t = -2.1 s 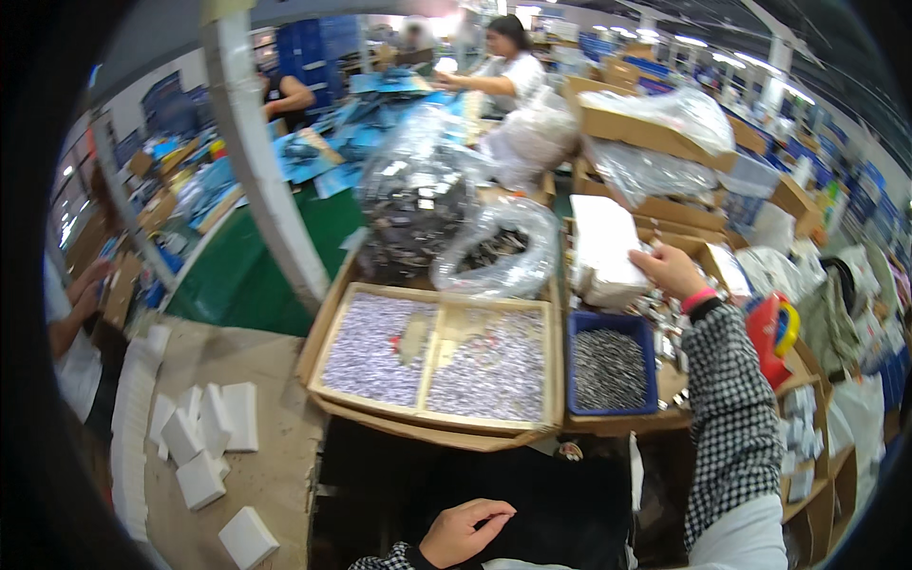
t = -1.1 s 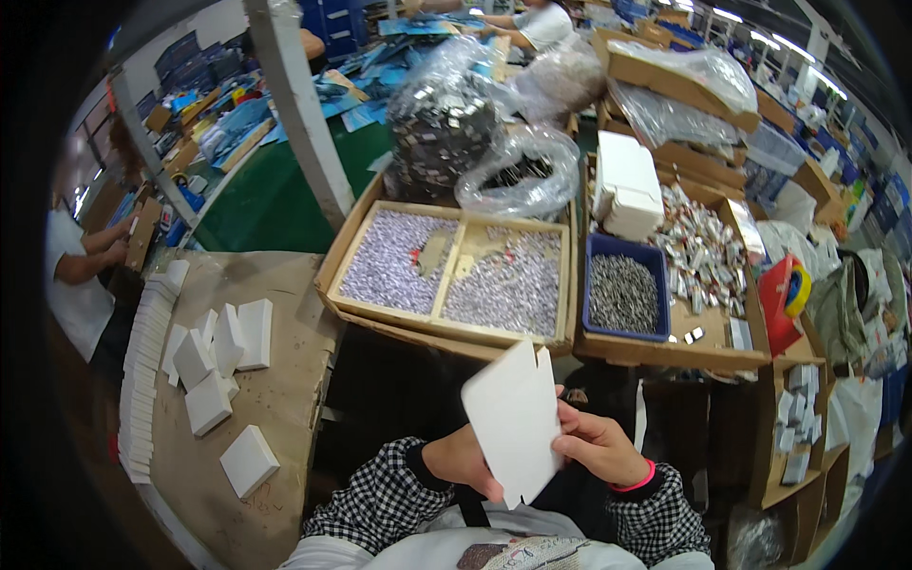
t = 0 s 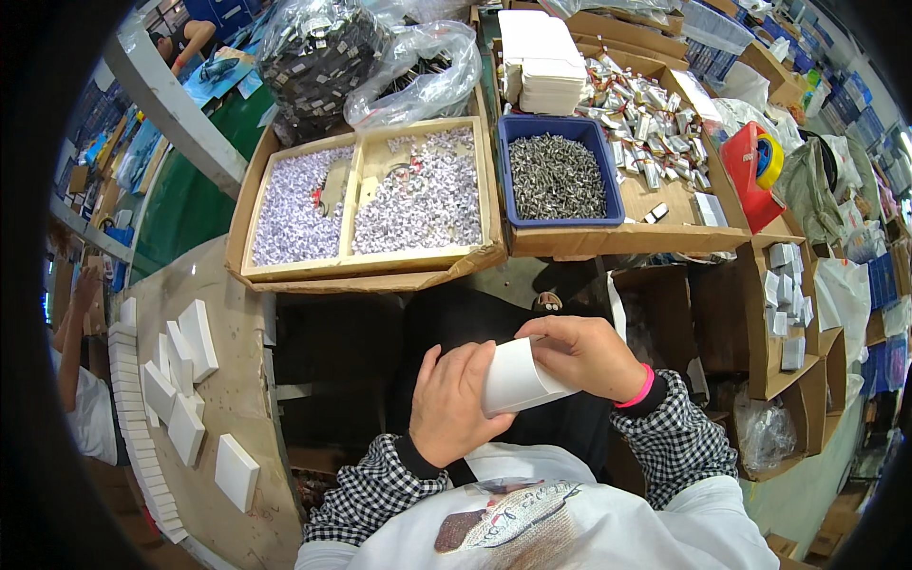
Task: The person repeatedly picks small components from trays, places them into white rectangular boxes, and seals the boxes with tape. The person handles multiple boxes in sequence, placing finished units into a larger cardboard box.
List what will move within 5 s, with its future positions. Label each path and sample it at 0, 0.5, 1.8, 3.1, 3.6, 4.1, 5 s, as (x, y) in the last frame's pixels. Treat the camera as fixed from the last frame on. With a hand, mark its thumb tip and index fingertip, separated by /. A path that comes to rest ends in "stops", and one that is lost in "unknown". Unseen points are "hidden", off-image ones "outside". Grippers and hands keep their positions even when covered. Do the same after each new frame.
white cardboard box: (516, 378) (514, 339) (525, 395) (518, 398) (520, 408) (515, 405) (520, 417)
left hand: (504, 412)/(490, 344) (506, 377)/(470, 320) (519, 397)/(536, 365) (497, 402)/(487, 360) (502, 408)/(502, 374) (498, 389)/(496, 380) (507, 408)/(508, 390)
right hand: (539, 353)/(526, 335) (524, 368)/(528, 355) (546, 395)/(539, 370) (538, 395)/(542, 358) (541, 406)/(546, 382) (545, 394)/(547, 364) (554, 401)/(551, 392)

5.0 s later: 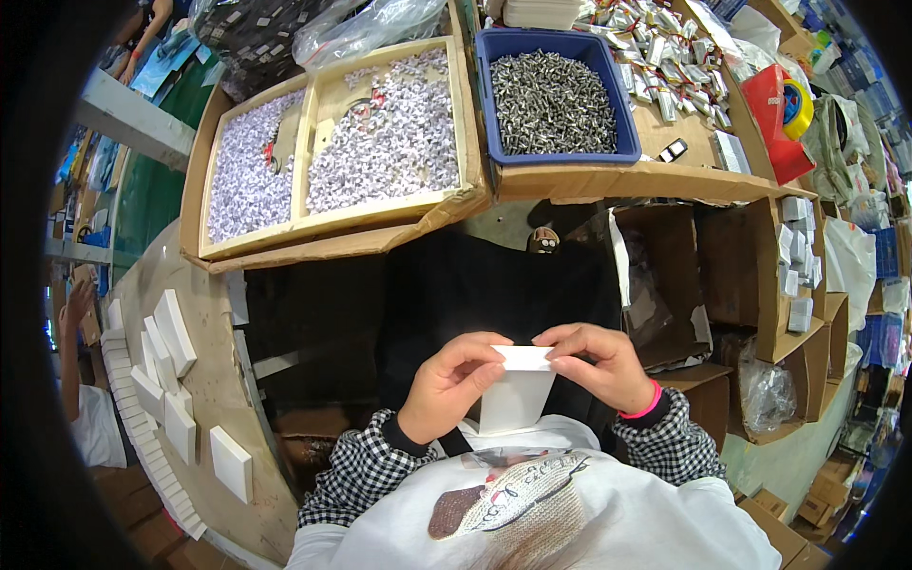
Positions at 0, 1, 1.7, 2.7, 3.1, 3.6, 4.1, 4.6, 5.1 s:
white cardboard box: (516, 388) (541, 364) (536, 366) (501, 389) (505, 390) (496, 395) (497, 397) (489, 387) (490, 383)
left hand: (500, 378)/(500, 358) (568, 390)/(517, 315) (561, 392)/(511, 317) (499, 376)/(482, 337) (497, 378)/(491, 339) (471, 374)/(482, 356) (470, 368)/(481, 354) (470, 355)/(471, 341) (473, 349)/(474, 337)
right hand: (553, 368)/(550, 357) (555, 346)/(553, 326) (551, 356)/(549, 331) (515, 371)/(519, 338) (522, 375)/(522, 343) (521, 375)/(516, 353) (515, 370)/(512, 352) (784, 203)/(783, 198) (813, 140)/(799, 136)

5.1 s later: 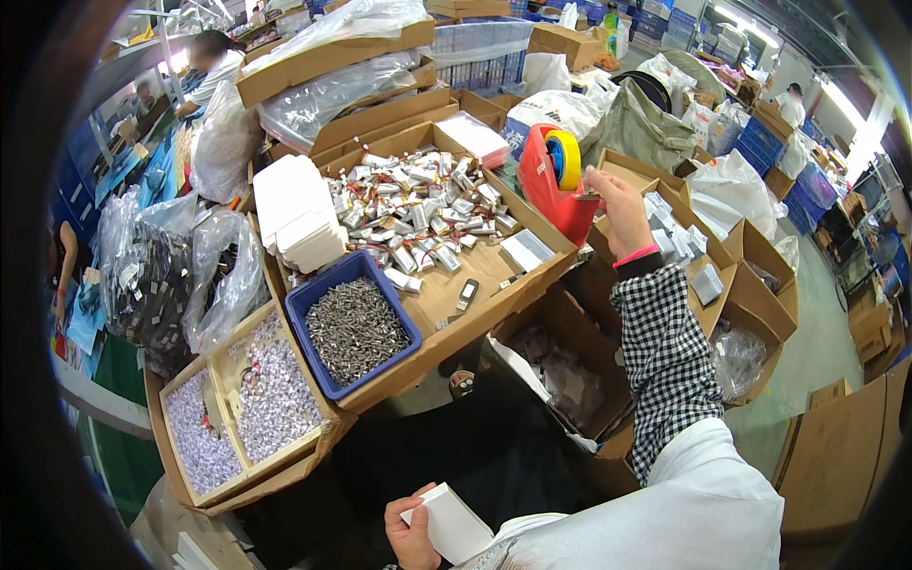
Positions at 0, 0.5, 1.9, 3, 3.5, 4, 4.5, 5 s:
white cardboard box: (452, 524) (451, 526) (442, 528) (442, 528) (444, 530) (482, 500) (450, 491) (450, 493)
left hand: (423, 507)/(418, 499) (424, 510)/(419, 500) (443, 525)/(418, 505) (427, 520)/(419, 505) (420, 506)/(416, 493) (488, 526)/(461, 461) (470, 520)/(454, 467) (430, 505)/(460, 466)
right hand: (592, 169)/(580, 175) (597, 206)/(585, 218) (438, 496)/(431, 470) (435, 517)/(429, 484) (454, 538)/(450, 512) (465, 485)/(454, 473) (525, 235)/(512, 234) (537, 248)/(534, 231)

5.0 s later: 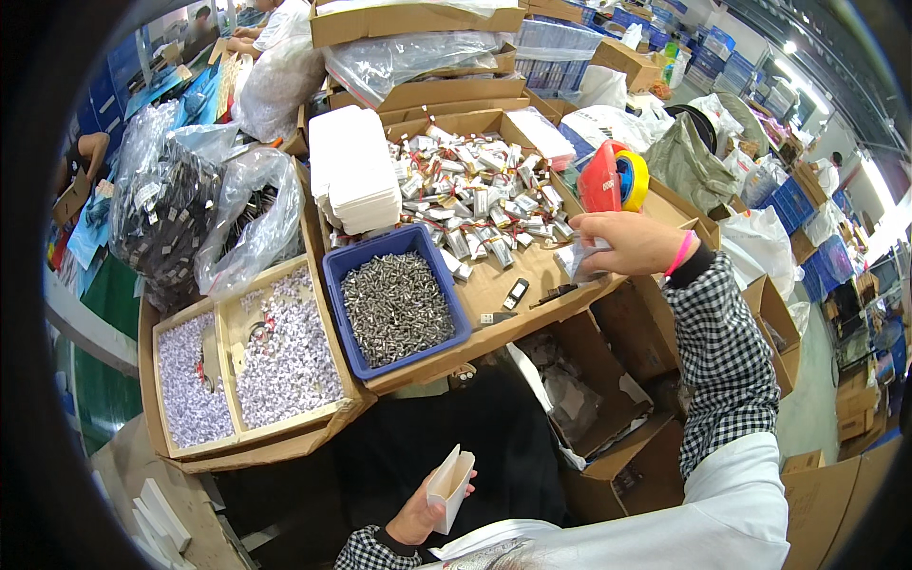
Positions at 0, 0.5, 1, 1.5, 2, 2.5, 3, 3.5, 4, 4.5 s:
white cardboard box: (450, 489) (444, 486) (432, 485) (430, 484) (422, 485) (426, 487) (427, 489) (424, 499) (443, 513) (448, 515)
small gray flat packet: (581, 259) (547, 256) (510, 252) hidden hidden hidden hidden hidden (451, 479) hidden
small black and white device: (516, 294) (516, 294) (516, 294) (516, 294) (516, 294) (516, 294) (495, 351) (468, 420) (439, 491) hidden
left hand: (432, 501)/(461, 463) (431, 499)/(454, 463) (420, 497)/(445, 463) (418, 494)/(443, 462) (408, 496)/(436, 462) (413, 500)/(437, 463) (411, 504)/(440, 466) (403, 520)/(442, 470) (409, 519)/(476, 493) (410, 505)/(477, 493)
right hand: (591, 262)/(590, 244) (530, 234)/(525, 222) (520, 245)/(516, 236) (511, 266)/(518, 261) (531, 266)/(520, 261) (531, 280)/(524, 277) (514, 308)/(521, 290) (526, 274)/(526, 259) (464, 497)/(430, 483) (439, 488)/(402, 468)

